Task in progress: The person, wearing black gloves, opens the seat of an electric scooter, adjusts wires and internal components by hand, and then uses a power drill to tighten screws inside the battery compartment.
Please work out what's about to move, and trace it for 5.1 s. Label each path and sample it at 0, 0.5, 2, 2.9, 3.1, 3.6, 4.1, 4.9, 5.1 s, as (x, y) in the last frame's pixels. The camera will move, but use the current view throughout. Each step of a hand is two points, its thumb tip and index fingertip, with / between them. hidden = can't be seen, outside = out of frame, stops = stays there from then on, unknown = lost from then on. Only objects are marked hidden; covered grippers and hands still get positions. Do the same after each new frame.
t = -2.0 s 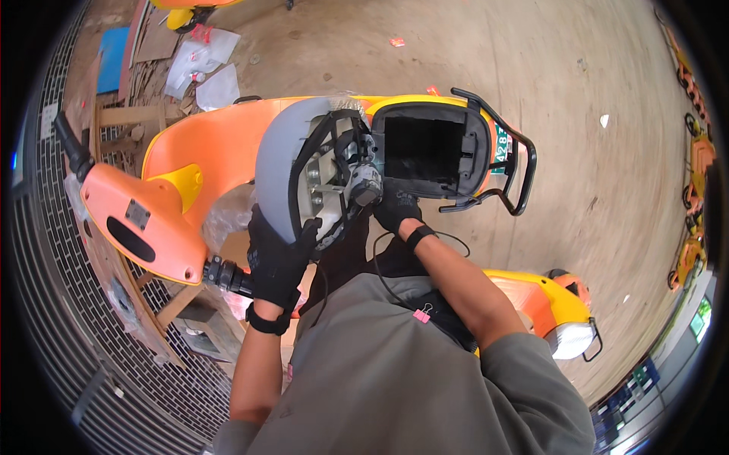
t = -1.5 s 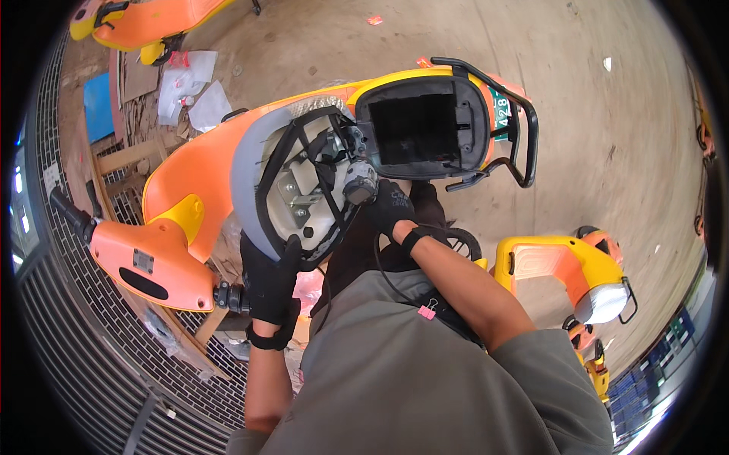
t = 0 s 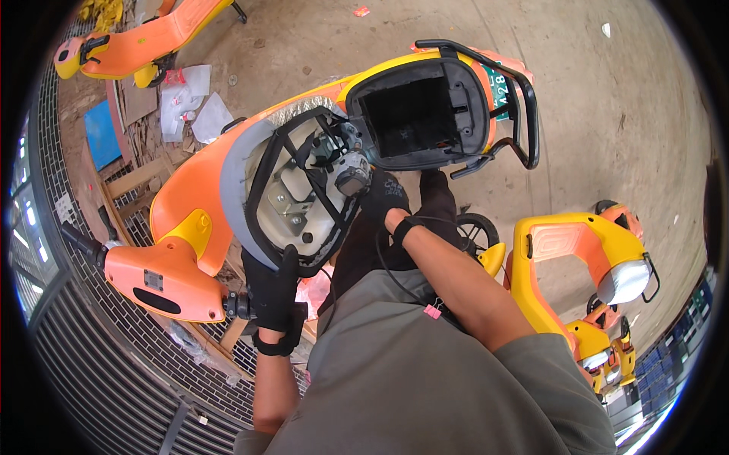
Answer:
grey cordless power drill: (351, 173) (351, 174) (343, 151) (345, 152) (345, 152) (345, 152) (344, 153) (340, 166) (347, 173)
right hand: (361, 190)/(371, 172) (365, 187)/(370, 176) (357, 175)/(361, 163) (369, 158)/(371, 157) (369, 158)/(372, 157) (367, 156)/(372, 155) (368, 156)/(371, 155) (365, 161)/(365, 155) (374, 175)/(376, 164)

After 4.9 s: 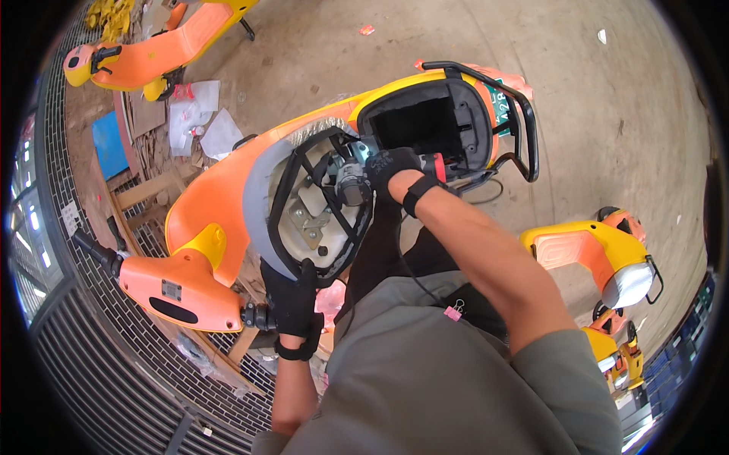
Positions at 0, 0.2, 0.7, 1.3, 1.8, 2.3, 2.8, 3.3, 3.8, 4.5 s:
grey cordless power drill: (353, 183) (360, 189) (464, 196) (489, 198) (506, 190) (392, 239) (428, 212) (506, 206) (540, 192) (538, 180)
grey hinged scooter seat: (308, 205) (307, 205) (305, 206) (369, 185) (420, 142) (322, 200) (309, 199) stops
left hand: (310, 264)/(276, 245) (307, 260)/(279, 240) (304, 254)/(288, 241) (400, 258)/(343, 226) (399, 224)/(372, 197) (313, 270)/(260, 254) (325, 254)/(328, 242) (397, 227)/(417, 245) (417, 208)/(453, 212) (452, 257)/(463, 253)
right hand: (377, 178)/(377, 173) (386, 191)/(387, 181) (473, 211)/(476, 198) (497, 224)/(496, 214) (488, 217)/(485, 202) (411, 249)/(405, 230) (448, 228)/(443, 211) (508, 231)/(508, 219) (516, 193)/(510, 187) (523, 166)/(511, 157)

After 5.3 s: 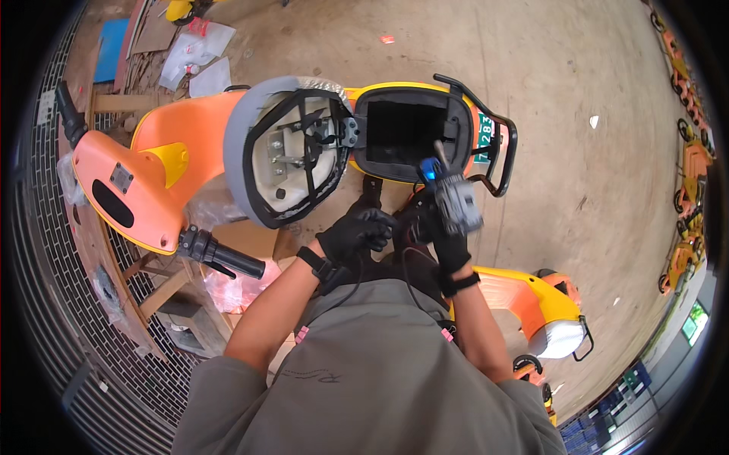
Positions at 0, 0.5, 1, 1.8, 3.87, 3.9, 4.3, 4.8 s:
grey cordless power drill: (454, 201) (446, 116) (493, 166) (473, 301) (438, 308) stops
left hand: (385, 226)/(395, 225) (374, 211)/(382, 216) (407, 205)/(418, 207) (430, 140)/(431, 149) (427, 164)/(432, 157) (428, 163)/(433, 158) (429, 162)/(433, 156) (433, 160)/(430, 149)
right hand: (424, 215)/(428, 198) (421, 137)/(419, 134) (470, 194)/(469, 182) (456, 314)/(458, 312) (422, 321)/(424, 320) stops

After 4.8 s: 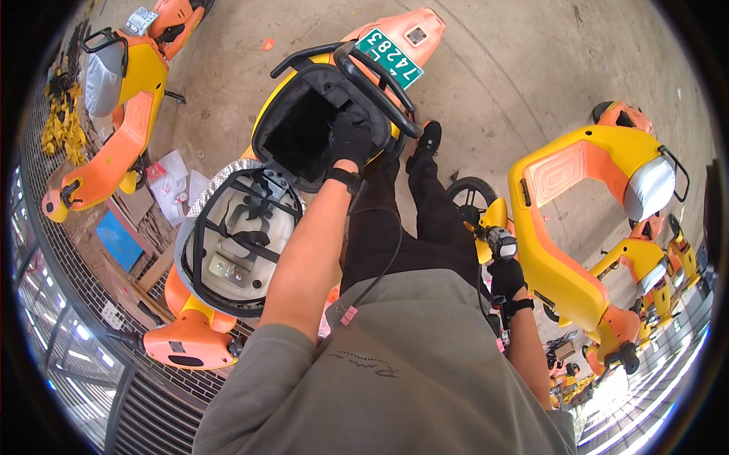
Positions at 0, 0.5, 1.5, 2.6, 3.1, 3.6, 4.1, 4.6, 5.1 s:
grey cordless power drill: (500, 242) (502, 240) (445, 174) (448, 162) (440, 166) (408, 151) (414, 141) (410, 150) (412, 143)
left hand: (363, 124)/(354, 116) (361, 122)/(346, 119) (337, 176)/(337, 171) (384, 127)/(378, 124) (382, 128)/(377, 122) (361, 174)/(362, 171) stops
right hand: (490, 268)/(493, 263) (491, 265)/(495, 262) (450, 195)/(450, 177) (441, 185)/(452, 180) (441, 188)/(444, 176) (415, 169)/(419, 152) (412, 169)/(418, 157) (420, 162)/(424, 144) (413, 169)/(420, 154)

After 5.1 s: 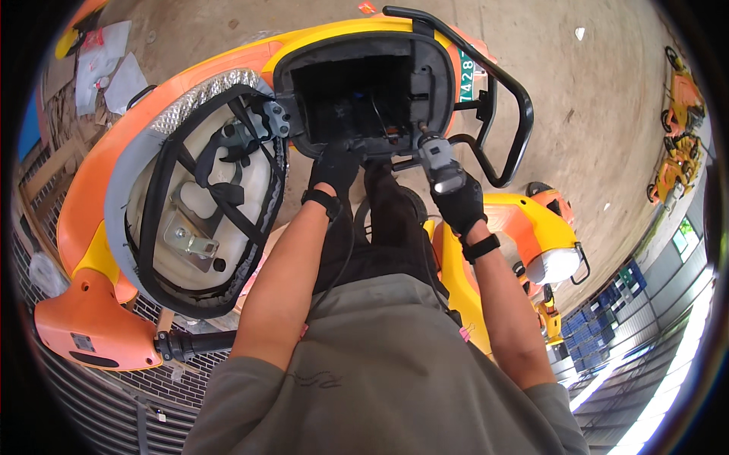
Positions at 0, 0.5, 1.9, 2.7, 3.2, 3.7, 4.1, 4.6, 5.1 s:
grey cordless power drill: (440, 163) (441, 169) (443, 167) (446, 167) (440, 166) (443, 167) (456, 196) (459, 208) (461, 227)
left hand: (357, 149)/(354, 148) (367, 151)/(361, 150) (362, 154)/(362, 155) (362, 148)/(363, 156) (360, 147)/(360, 152) (363, 147)/(362, 150) (368, 155)/(373, 152) (396, 131)/(399, 131) (401, 84)/(403, 84)
right hand: (428, 186)/(438, 176) (429, 187)/(434, 182) (432, 185)/(440, 176) (441, 184)/(450, 174) (444, 185)/(451, 173) (444, 185)/(452, 174) (435, 221)/(439, 208) (439, 229)/(444, 216) (442, 248)/(449, 240)

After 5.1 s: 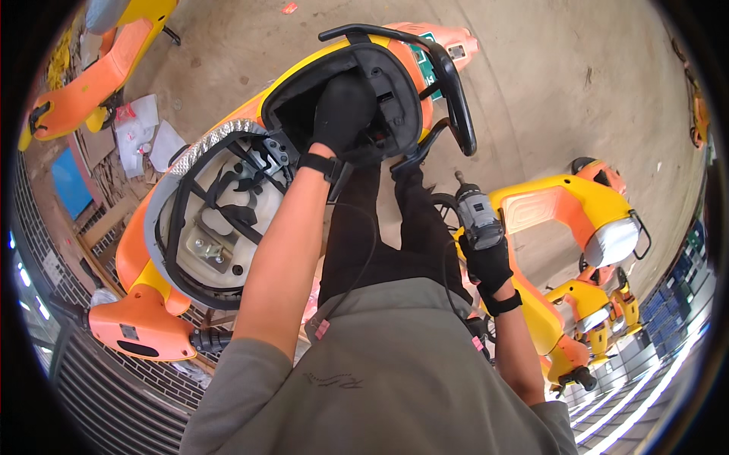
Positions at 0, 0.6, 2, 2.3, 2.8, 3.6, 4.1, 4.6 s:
grey cordless power drill: (477, 216) (492, 231) (514, 142) (514, 144) (516, 145) (520, 140) (519, 131) (431, 154)
left hand: (369, 93)/(373, 93) (383, 78)/(373, 70) (381, 81)/(378, 74) (380, 82)/(376, 78) (380, 78)/(365, 64) (384, 80)/(372, 79) (377, 73)/(377, 75) (308, 34)/(289, 37)
right hand: (460, 241)/(469, 231) (475, 246)/(481, 240) (466, 154)/(467, 148) (463, 157)/(467, 148) (464, 163)/(462, 154) (469, 154)/(470, 144) (471, 150)/(470, 132) (412, 182)/(414, 160)

